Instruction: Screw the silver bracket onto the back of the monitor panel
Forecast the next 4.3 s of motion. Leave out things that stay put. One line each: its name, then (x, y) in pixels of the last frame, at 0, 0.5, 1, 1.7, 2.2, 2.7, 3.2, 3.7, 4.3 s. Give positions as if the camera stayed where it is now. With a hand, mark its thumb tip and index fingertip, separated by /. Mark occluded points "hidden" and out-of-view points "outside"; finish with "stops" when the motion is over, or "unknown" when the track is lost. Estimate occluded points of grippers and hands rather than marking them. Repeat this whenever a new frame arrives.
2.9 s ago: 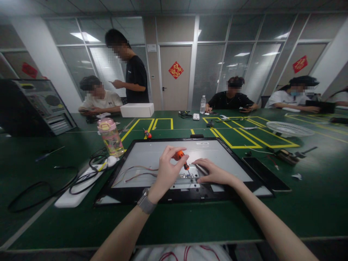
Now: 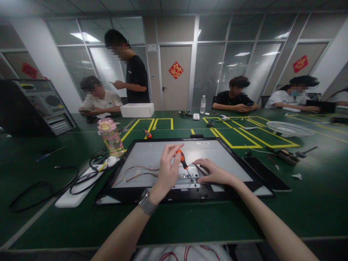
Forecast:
left hand: (181, 152)/(186, 146) (184, 154)/(187, 149) (182, 154)/(188, 148) (184, 155)/(187, 150) (187, 156)/(184, 155) (183, 154)/(187, 150) (180, 151)/(185, 144) (183, 153)/(187, 148) (179, 151)/(184, 145)

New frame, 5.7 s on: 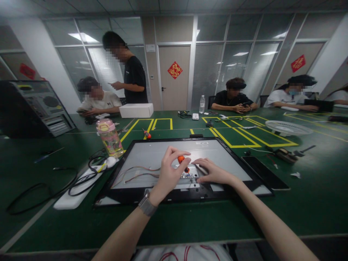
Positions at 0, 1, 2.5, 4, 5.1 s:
left hand: (186, 158)/(190, 154) (189, 161)/(191, 149) (186, 159)/(188, 149) (182, 155)/(187, 148) (181, 156)/(187, 146)

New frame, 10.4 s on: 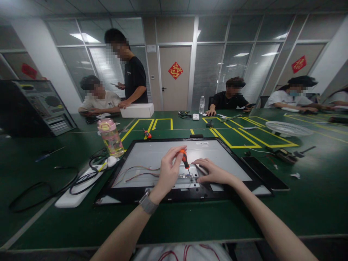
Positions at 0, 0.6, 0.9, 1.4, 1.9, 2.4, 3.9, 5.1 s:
orange and black screwdriver: (185, 162) (186, 163) (185, 163) (185, 163) (186, 164) (186, 163) (172, 159) (168, 163)
left hand: (183, 154)/(187, 148) (182, 154)/(188, 147) (183, 155)/(188, 148) (183, 155)/(188, 148) (184, 156)/(188, 148) (186, 158)/(189, 147) (177, 153)/(175, 148) (168, 152)/(172, 148)

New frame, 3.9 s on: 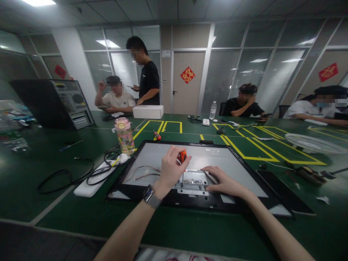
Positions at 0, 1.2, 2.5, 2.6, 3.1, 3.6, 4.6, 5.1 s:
orange and black screwdriver: (183, 162) (180, 166) (177, 167) (177, 166) (180, 166) stops
left hand: (189, 157)/(187, 151) (180, 155)/(183, 151) (176, 153)/(179, 154) (175, 153)/(179, 152) (178, 155)/(182, 152) stops

